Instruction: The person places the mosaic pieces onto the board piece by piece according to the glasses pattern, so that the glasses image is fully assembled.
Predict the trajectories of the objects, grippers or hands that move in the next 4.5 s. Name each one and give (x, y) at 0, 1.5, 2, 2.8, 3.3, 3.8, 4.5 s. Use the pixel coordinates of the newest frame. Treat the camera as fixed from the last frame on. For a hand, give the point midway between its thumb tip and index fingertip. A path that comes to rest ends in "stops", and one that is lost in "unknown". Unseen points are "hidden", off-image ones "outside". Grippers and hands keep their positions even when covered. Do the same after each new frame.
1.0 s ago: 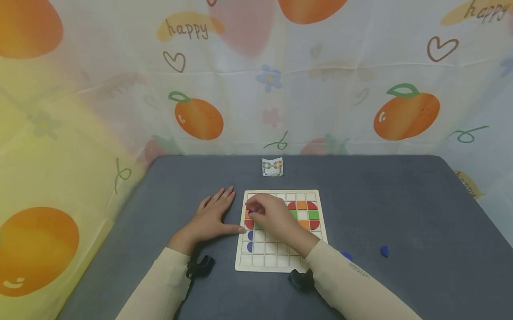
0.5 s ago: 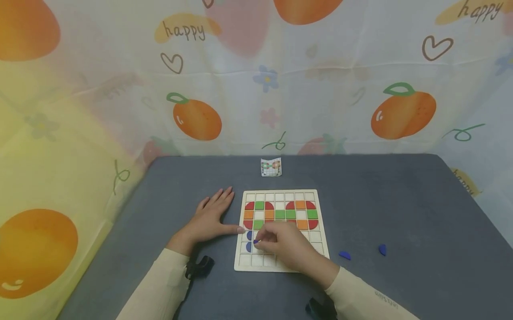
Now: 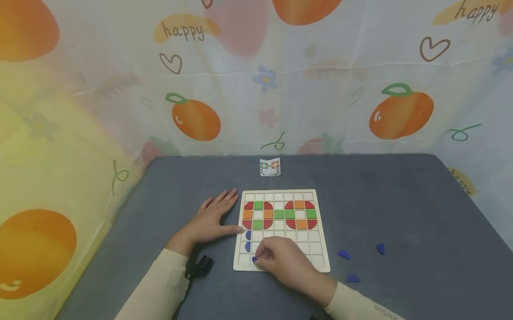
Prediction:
blue semicircle mosaic piece: (343, 254) (343, 254) (343, 254) (343, 254) (343, 254) (340, 252) (334, 246)
right hand: (251, 262) (248, 261) (269, 241) (332, 216) (330, 242) (333, 251) (328, 247)

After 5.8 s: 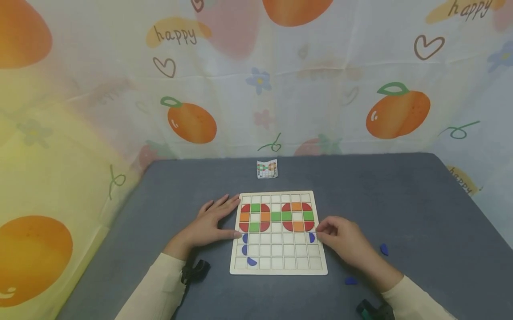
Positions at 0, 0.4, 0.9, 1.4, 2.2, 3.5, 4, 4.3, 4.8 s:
blue semicircle mosaic piece: (350, 282) (350, 282) (350, 282) (350, 282) (346, 279) (313, 250) stops
right hand: (310, 234) (307, 238) (320, 222) (332, 249) (338, 277) (309, 245) (308, 254) (314, 243) (370, 207)

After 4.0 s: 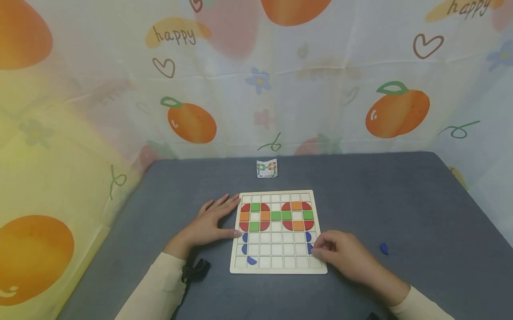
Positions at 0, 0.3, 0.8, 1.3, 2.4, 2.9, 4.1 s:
blue semicircle mosaic piece: (384, 248) (384, 248) (384, 248) (384, 248) (369, 229) (343, 237) (301, 260)
right hand: (308, 253) (313, 242) (369, 206) (384, 221) (359, 230) (335, 237) (296, 262)

